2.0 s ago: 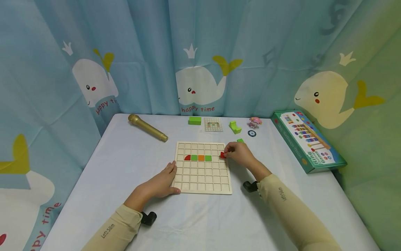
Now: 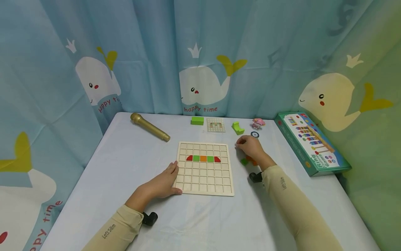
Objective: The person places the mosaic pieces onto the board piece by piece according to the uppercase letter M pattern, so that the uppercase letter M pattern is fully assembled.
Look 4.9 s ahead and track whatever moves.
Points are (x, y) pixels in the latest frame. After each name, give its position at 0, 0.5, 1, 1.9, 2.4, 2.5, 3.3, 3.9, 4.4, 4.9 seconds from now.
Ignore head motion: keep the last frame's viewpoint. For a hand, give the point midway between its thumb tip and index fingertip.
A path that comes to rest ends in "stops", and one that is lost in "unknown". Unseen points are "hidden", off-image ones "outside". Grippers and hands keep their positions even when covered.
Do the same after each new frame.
green square mosaic piece: hidden (243, 143) (241, 142) (233, 143) (225, 145) (223, 145) (211, 151) (202, 155) (195, 160) (189, 163)
right hand: (244, 145) (251, 142) (249, 142) (242, 141) (234, 142) (232, 143) (220, 148) (211, 153) (205, 157) (199, 160)

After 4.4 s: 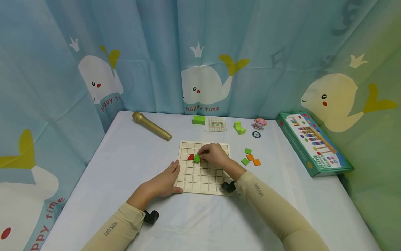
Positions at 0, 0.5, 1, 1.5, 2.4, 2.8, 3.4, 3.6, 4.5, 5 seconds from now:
green square mosaic piece: (197, 159) (191, 163) stops
right hand: (206, 157) (200, 160) (199, 161) (198, 165) (211, 156) (228, 149) (252, 151) (258, 154) (266, 163) (265, 162)

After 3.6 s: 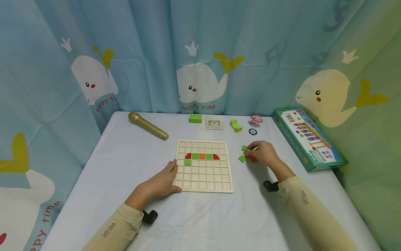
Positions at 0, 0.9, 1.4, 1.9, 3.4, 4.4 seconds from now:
orange square mosaic piece: (254, 160) (255, 159) (253, 159) (243, 155) (211, 155) (194, 165)
right hand: (255, 151) (263, 159) (262, 158) (252, 155) (219, 155) (202, 164)

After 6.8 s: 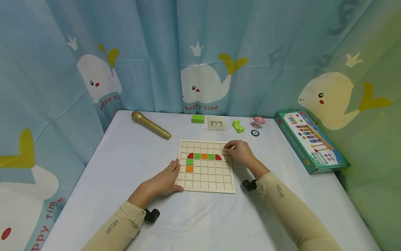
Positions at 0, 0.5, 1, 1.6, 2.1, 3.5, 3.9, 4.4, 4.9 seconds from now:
green square mosaic piece: (247, 149) (247, 149) (247, 149) (247, 148) (244, 148) (221, 152) (214, 157) (209, 160) (205, 162)
right hand: (232, 149) (249, 146) (253, 147) (253, 148) (252, 146) (230, 150) (224, 154) (218, 158) (214, 160)

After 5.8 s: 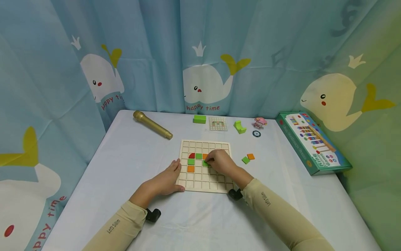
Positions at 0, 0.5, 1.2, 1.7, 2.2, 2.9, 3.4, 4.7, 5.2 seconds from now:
green square mosaic piece: (246, 160) hidden hidden (245, 159) (244, 159) (241, 158) (236, 159) (220, 163) (220, 164)
right hand: (214, 162) (225, 157) (244, 157) (250, 159) (251, 160) (249, 157) (244, 157) (227, 162) (228, 162)

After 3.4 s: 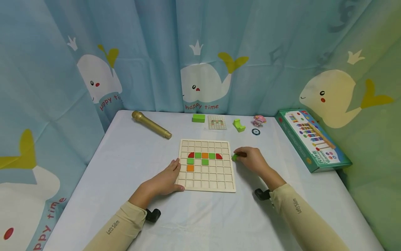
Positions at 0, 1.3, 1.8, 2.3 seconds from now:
green square mosaic piece: (235, 158) (219, 162) stops
right hand: (243, 156) (226, 161) (227, 161) (246, 150)

